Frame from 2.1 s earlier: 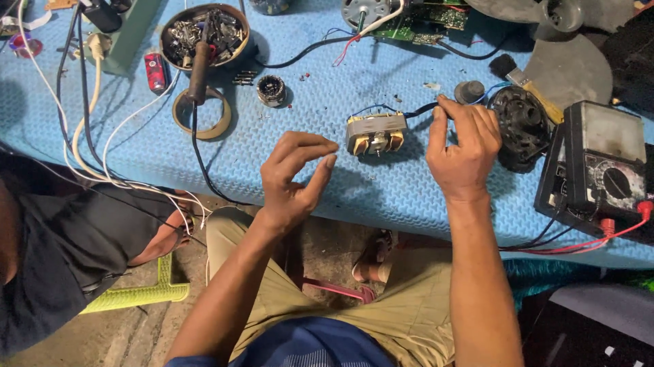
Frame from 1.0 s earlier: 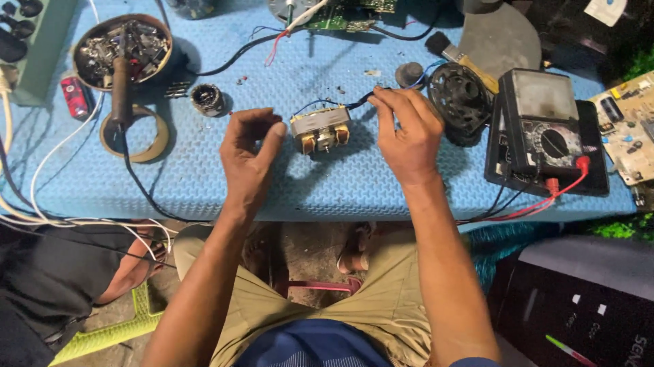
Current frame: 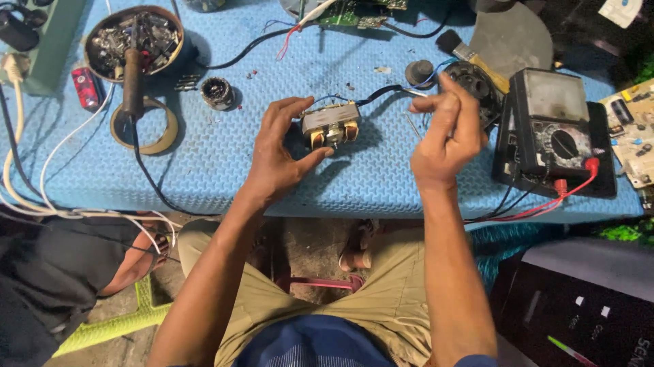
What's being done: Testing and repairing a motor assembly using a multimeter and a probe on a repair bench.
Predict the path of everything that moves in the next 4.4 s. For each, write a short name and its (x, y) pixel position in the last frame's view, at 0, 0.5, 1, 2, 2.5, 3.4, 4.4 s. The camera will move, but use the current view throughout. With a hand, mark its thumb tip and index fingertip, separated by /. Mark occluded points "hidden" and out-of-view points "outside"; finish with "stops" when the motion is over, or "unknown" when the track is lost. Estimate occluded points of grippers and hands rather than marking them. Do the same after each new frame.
left hand: (330, 150)/(309, 97) (330, 149)/(309, 99) (330, 150)/(302, 101) (42, 64)/(89, 66) outside (88, 147)/(88, 130) (69, 130)/(76, 118)
right hand: (448, 101)/(432, 84) (425, 167)/(433, 159) (433, 184)/(436, 163) (432, 195)/(440, 165) stops

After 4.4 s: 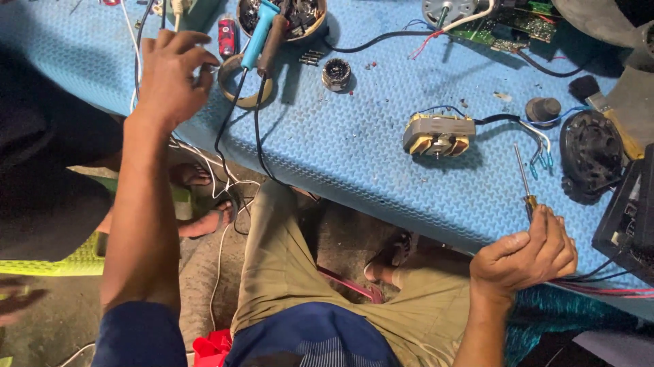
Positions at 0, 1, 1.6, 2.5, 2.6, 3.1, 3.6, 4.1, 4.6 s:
left hand: (206, 72)/(215, 63) (217, 178)/(206, 163) (417, 169)/(413, 100) (428, 161)/(435, 102) (428, 161)/(434, 102) (431, 161)/(439, 103) (447, 144)/(451, 121) (449, 138)/(451, 122) (448, 138)/(450, 122)
right hand: (526, 237)/(540, 207) (537, 239)/(559, 212) (536, 241)/(554, 213) (531, 240)/(550, 210) stops

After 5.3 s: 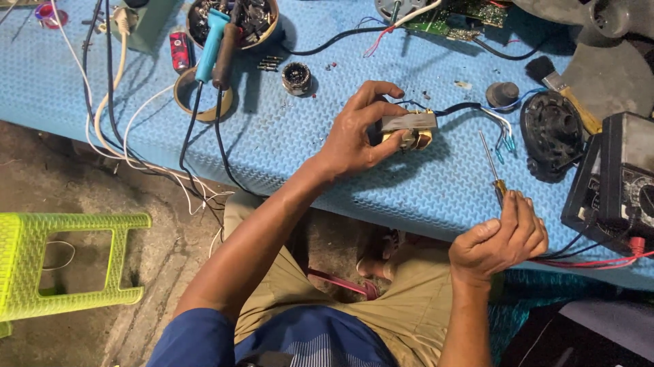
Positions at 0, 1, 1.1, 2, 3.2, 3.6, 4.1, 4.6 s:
right hand: (497, 223)/(510, 193) (498, 219)/(527, 202) (494, 211)/(520, 204) (412, 160)/(411, 160) (410, 161)/(409, 167) (410, 160)/(409, 162) (413, 161)/(410, 165) (409, 158)/(412, 156)

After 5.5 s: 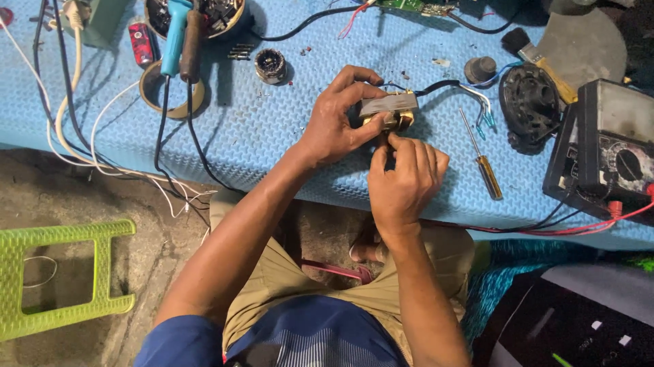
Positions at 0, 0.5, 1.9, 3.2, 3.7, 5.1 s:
long silver bolt: hidden hidden hidden hidden (419, 146) (388, 126)
left hand: (386, 115)/(384, 97) (387, 116)/(385, 97) (388, 124)/(385, 101) (362, 117)/(360, 94) (378, 116)/(380, 97) (373, 115)/(380, 98)
right hand: (391, 140)/(388, 140) (385, 143)/(393, 138) (264, 114)/(263, 123) (262, 90)/(240, 67) (429, 145)/(430, 139) (395, 135)/(387, 139)

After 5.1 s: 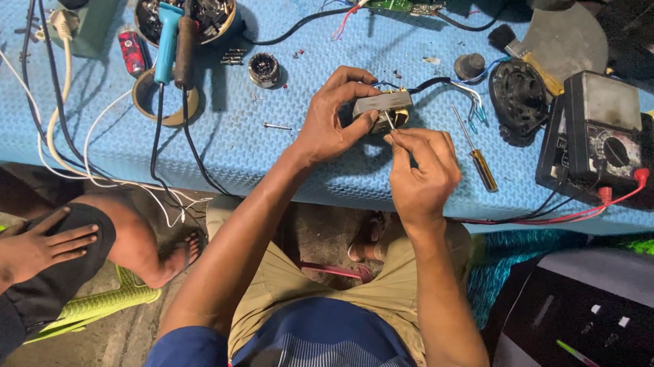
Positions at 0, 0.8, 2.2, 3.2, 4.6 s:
long silver bolt: (277, 126) (277, 126) (277, 126) (277, 126) (367, 166)
left hand: (374, 111)/(381, 94) (377, 113)/(379, 97) (374, 113)/(375, 98) (341, 82)/(345, 79) (357, 165)/(354, 155)
right hand: (397, 130)/(391, 134) (384, 130)/(386, 130) (385, 117)/(395, 118) (420, 140)/(419, 141) (385, 174)/(392, 166)

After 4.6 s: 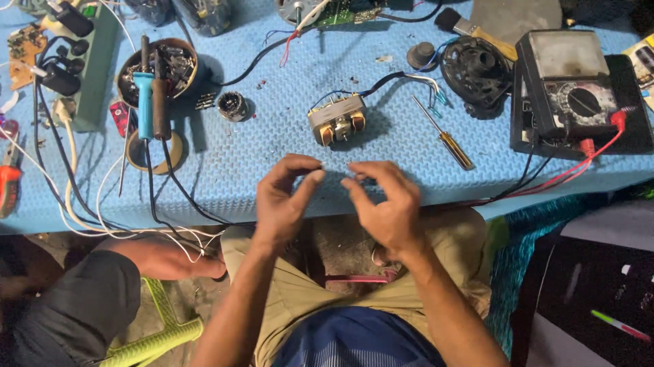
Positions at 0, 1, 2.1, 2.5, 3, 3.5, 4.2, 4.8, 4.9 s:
long silver bolt: (338, 172) (360, 157) (349, 148) stops
left hand: (321, 174)/(316, 166) (322, 152)/(299, 137) (340, 143)/(320, 88) stops
right hand: (348, 177)/(349, 168) (362, 169)/(364, 164) (346, 157)/(351, 156) (346, 155)/(350, 157) (347, 154)/(351, 156) stops

